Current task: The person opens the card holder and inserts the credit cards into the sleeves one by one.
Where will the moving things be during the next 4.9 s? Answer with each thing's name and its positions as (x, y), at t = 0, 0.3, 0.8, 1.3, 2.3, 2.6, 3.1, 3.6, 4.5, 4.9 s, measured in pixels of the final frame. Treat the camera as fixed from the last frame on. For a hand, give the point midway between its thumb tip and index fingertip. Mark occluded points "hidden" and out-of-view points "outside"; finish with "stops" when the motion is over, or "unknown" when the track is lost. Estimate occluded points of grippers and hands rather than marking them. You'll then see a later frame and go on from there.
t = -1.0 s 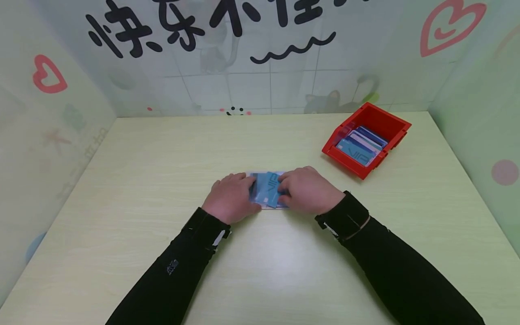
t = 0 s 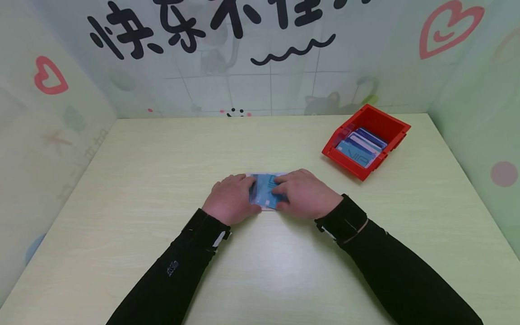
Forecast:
blue VIP card: (355, 153) (355, 153) (355, 153) (355, 153) (355, 153) (355, 153) (355, 153) (355, 153) (347, 148) (347, 147)
right hand: (270, 199) (271, 200) (273, 204) (271, 199) (268, 203) (270, 196) (288, 171) (330, 148) (347, 154) (350, 159)

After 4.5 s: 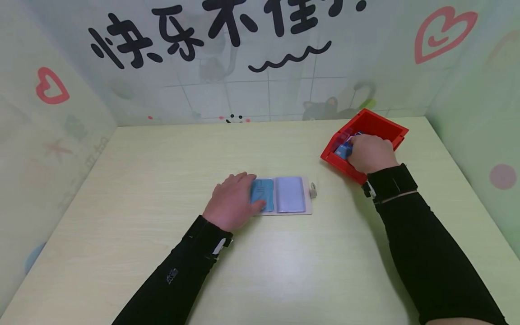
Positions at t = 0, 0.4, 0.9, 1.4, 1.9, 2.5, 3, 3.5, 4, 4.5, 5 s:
blue VIP card: (343, 153) (343, 151) (343, 151) (343, 152) (343, 152) (344, 149) (348, 142) (333, 142) (302, 160) (283, 176) (280, 181)
left hand: (257, 189) (257, 189) (258, 189) (259, 190) (259, 190) (259, 190) (259, 190) (261, 187) (263, 177) stops
right hand: (345, 158) (348, 163) (349, 161) (350, 162) (350, 157) (348, 155) (346, 144) (332, 138) (303, 154) (286, 169) (283, 173)

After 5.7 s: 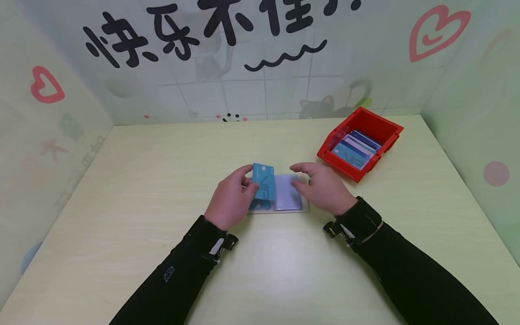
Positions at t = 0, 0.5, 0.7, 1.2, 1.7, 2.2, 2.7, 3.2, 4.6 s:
blue VIP card: (263, 182) (262, 186) (263, 189) (264, 191) (266, 191) (269, 192) (271, 192) (274, 192) (286, 193)
left hand: (253, 174) (252, 178) (253, 180) (254, 182) (255, 182) (257, 185) (260, 189) (263, 192) (275, 194)
right hand: (287, 177) (288, 189) stops

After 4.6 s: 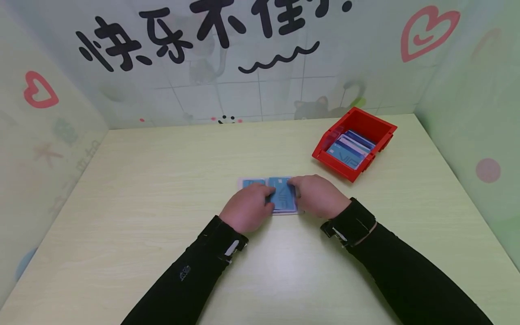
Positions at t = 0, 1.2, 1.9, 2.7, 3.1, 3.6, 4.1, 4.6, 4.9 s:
left hand: (270, 195) (252, 193) stops
right hand: (286, 191) (282, 191) (277, 191) (273, 191) (272, 190) (272, 191) (269, 182) (269, 174) (266, 179)

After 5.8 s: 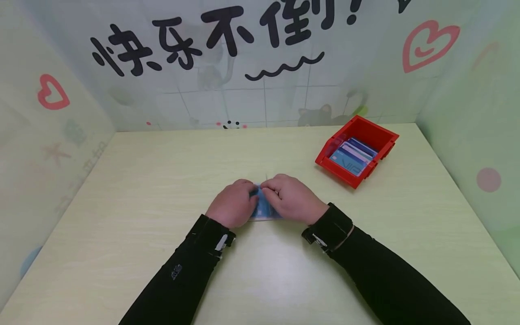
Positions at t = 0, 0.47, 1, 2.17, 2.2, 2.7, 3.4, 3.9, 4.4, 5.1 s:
blue VIP card: (347, 162) (347, 162) (347, 162) (347, 162) (347, 162) (347, 162) (338, 156) stops
right hand: (257, 191) (254, 192) (253, 195) (293, 168) (296, 166) (331, 153) (341, 162) (342, 165) (342, 164) (342, 160)

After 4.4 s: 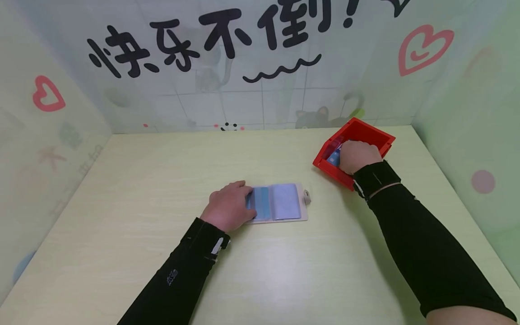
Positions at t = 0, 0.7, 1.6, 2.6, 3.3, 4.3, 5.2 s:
blue VIP card: (334, 158) (334, 158) (336, 157) (339, 147) (302, 167) (263, 197) (265, 182)
left hand: (251, 199) (251, 199) (251, 199) (250, 198) (250, 186) (257, 185) (250, 187)
right hand: (340, 165) (339, 162) (338, 157) (333, 150) (297, 157) (263, 188) (273, 172)

